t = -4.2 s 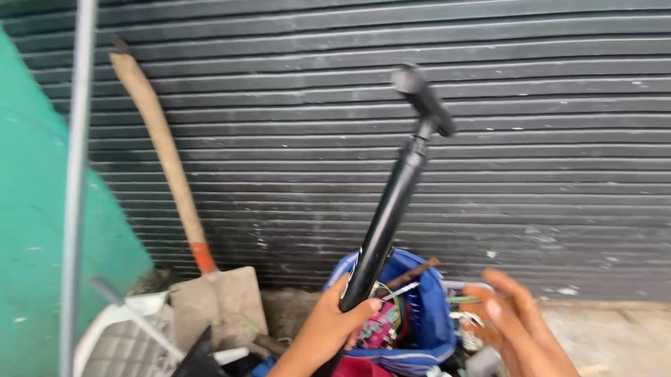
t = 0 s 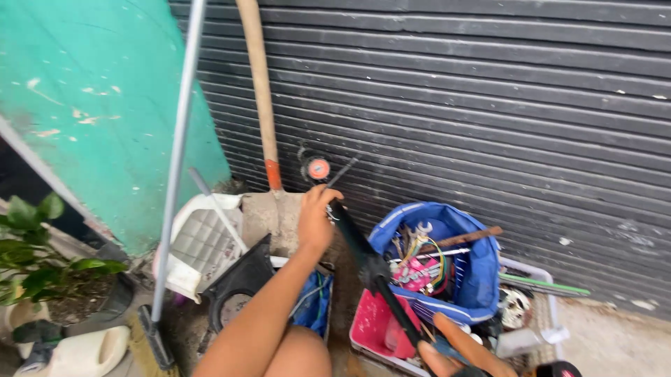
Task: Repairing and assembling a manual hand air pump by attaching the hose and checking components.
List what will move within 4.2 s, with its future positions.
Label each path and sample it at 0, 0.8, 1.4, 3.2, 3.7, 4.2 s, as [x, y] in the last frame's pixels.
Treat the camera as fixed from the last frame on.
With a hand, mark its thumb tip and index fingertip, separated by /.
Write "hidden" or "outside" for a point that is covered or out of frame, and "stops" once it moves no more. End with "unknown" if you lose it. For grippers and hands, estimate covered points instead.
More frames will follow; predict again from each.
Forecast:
black hand air pump with gauge and hose: [351, 235] [420, 223] [387, 210] [380, 174] [341, 211] [345, 221]
left hand: [343, 207]/[339, 197] [375, 199]/[382, 189] [335, 201]/[347, 191] [375, 207]/[371, 183] [360, 240]/[353, 235] [359, 246]/[354, 240]
right hand: [426, 373]/[439, 340] [574, 304]/[537, 260] outside/[620, 257] [579, 290]/[533, 254] unknown

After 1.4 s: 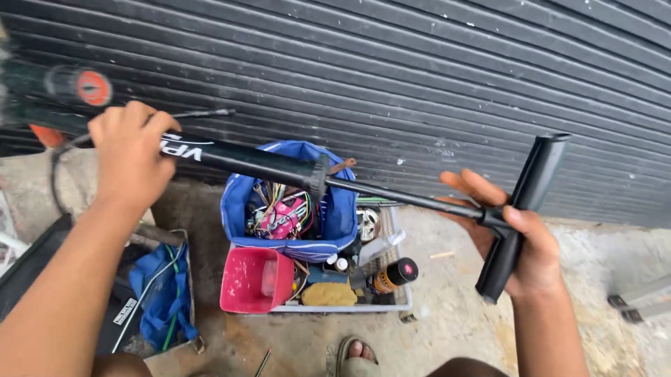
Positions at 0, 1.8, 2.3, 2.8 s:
black hand air pump with gauge and hose: [236, 159] [218, 108] [175, 166] [188, 177]
left hand: [161, 154]/[175, 137] [221, 154]/[208, 123] [214, 199]/[204, 194] [215, 205]/[207, 198]
right hand: [514, 210]/[467, 172] [447, 216]/[400, 183] unknown

